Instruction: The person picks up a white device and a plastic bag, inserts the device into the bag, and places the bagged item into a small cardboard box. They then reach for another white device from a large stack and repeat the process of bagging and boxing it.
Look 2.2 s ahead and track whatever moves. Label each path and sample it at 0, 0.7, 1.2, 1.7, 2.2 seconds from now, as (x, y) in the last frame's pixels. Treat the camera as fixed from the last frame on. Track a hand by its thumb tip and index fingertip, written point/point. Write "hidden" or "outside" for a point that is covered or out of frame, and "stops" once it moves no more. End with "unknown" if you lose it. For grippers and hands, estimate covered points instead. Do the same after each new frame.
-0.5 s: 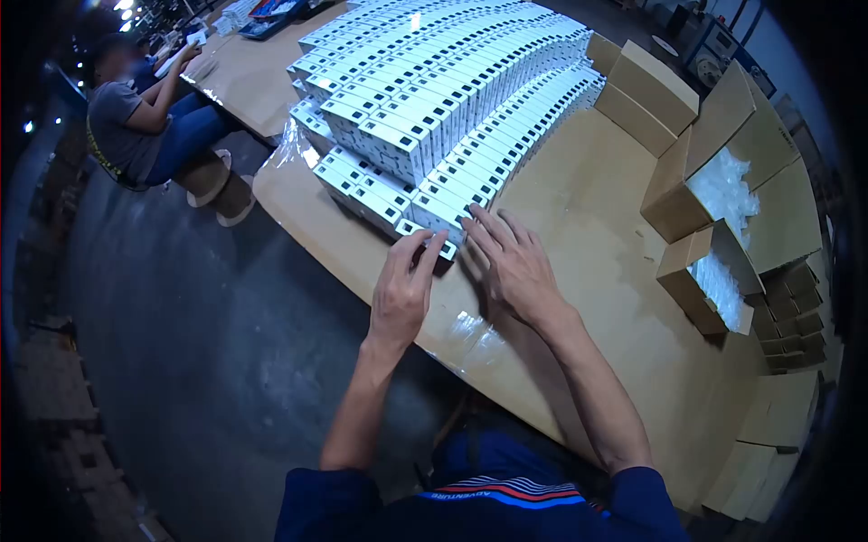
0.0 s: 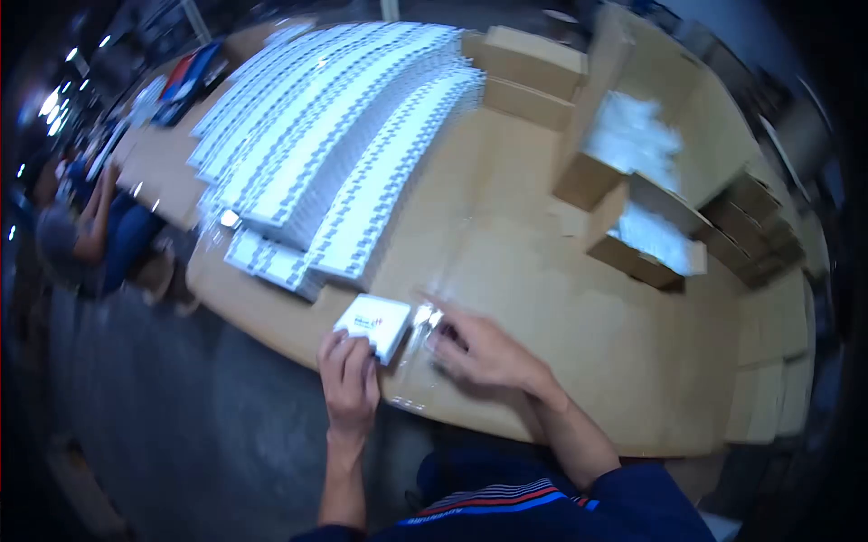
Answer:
small white boxed device: (373, 327) (732, 206) (718, 146) (716, 148) (684, 280)
clear plastic bag: hidden hidden (675, 133) (688, 159) (655, 312)
left hand: (369, 359)/(369, 343) (663, 159)/(668, 151) (668, 136)/(659, 129) (662, 129)/(659, 137) (649, 297)/(644, 294)
right hand: (435, 343)/(421, 293) (722, 223)/(717, 212) (694, 155)/(708, 136) (713, 155)/(700, 160) (689, 295)/(669, 290)

